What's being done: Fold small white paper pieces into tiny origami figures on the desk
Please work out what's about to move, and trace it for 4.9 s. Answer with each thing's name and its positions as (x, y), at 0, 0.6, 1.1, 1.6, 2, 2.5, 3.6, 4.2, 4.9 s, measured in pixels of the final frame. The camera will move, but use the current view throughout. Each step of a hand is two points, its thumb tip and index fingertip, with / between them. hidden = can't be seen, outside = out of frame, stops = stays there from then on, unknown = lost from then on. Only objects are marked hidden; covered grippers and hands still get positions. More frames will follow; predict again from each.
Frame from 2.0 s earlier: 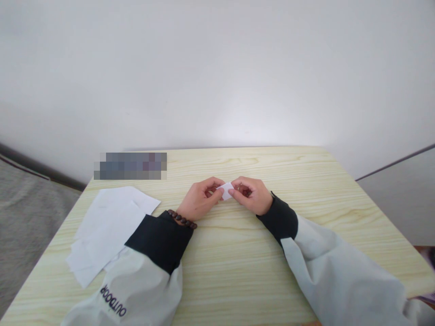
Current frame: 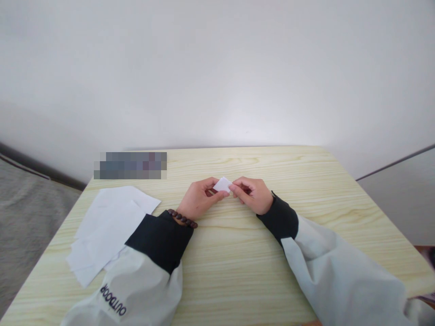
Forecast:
left hand: (229, 193)/(226, 192) (228, 190)/(226, 188) (227, 186)/(227, 188) (225, 184)/(226, 184) (220, 184)/(224, 182) (221, 191)/(223, 189) (222, 190)/(222, 190) (222, 188)/(223, 186) (222, 188)/(225, 181)

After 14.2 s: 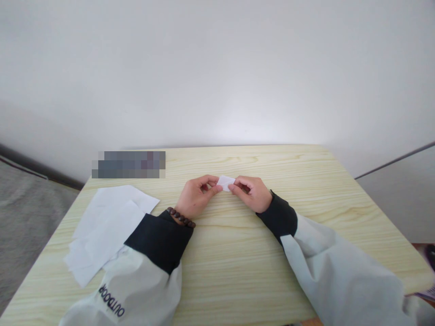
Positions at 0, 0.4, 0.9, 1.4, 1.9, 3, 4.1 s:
left hand: (224, 187)/(222, 183) (223, 183)/(223, 180) (225, 190)/(224, 188) (222, 185)/(222, 192) (221, 184)/(221, 194) (221, 182)/(222, 180) (220, 187)/(219, 188)
right hand: (230, 187)/(236, 195) (230, 187)/(231, 191) (230, 188)/(231, 197) (231, 186)/(232, 194) (231, 184)/(233, 189) (232, 183)/(231, 184) (229, 186)/(230, 188)

